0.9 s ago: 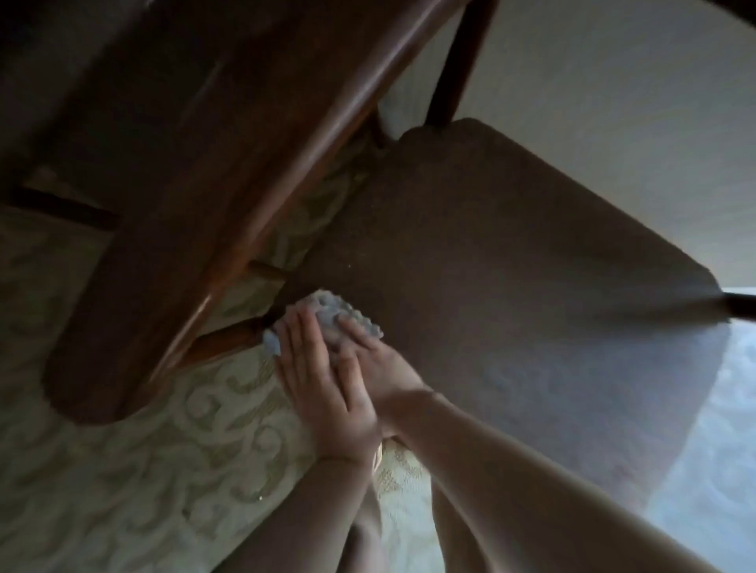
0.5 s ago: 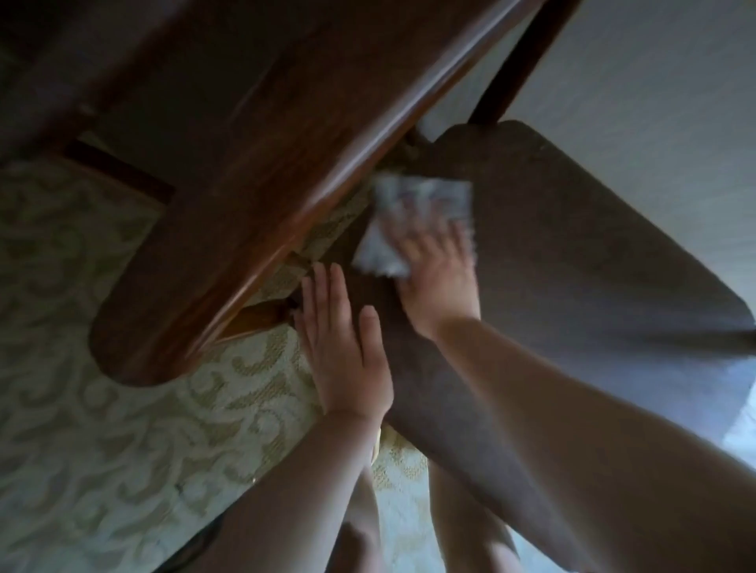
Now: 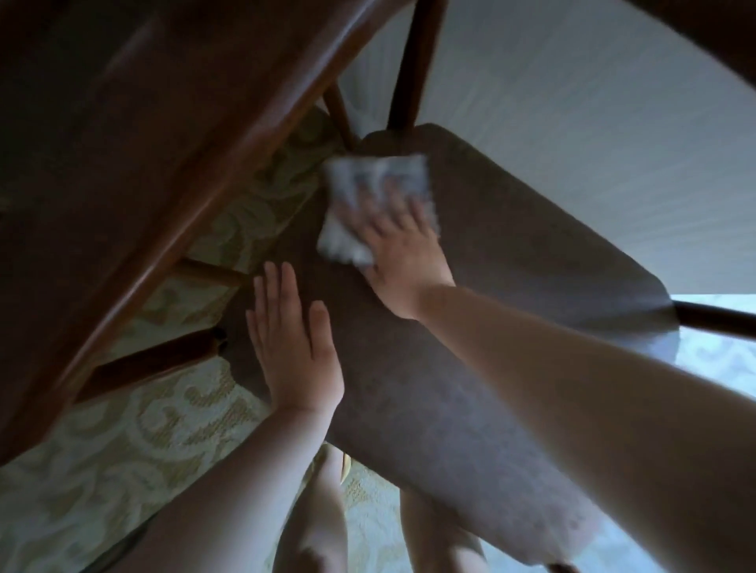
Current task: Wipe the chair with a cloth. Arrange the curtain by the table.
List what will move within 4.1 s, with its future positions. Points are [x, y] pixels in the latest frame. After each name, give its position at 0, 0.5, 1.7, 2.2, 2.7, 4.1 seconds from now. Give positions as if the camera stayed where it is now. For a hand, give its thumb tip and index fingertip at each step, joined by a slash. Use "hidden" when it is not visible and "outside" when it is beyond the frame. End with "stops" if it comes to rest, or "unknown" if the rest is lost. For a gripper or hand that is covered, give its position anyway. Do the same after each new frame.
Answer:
small grey cleaning cloth: [376, 203] [641, 308] [462, 405] [565, 405] outside hidden
left hand: [311, 301]/[283, 262] [433, 296]/[415, 249] [451, 393]/[433, 337] [496, 407]/[477, 368] outside/[72, 511] unknown
right hand: [361, 241]/[358, 183] [576, 294]/[623, 273] [401, 446]/[419, 388] [531, 421]/[535, 377] outside/[513, 541] unknown

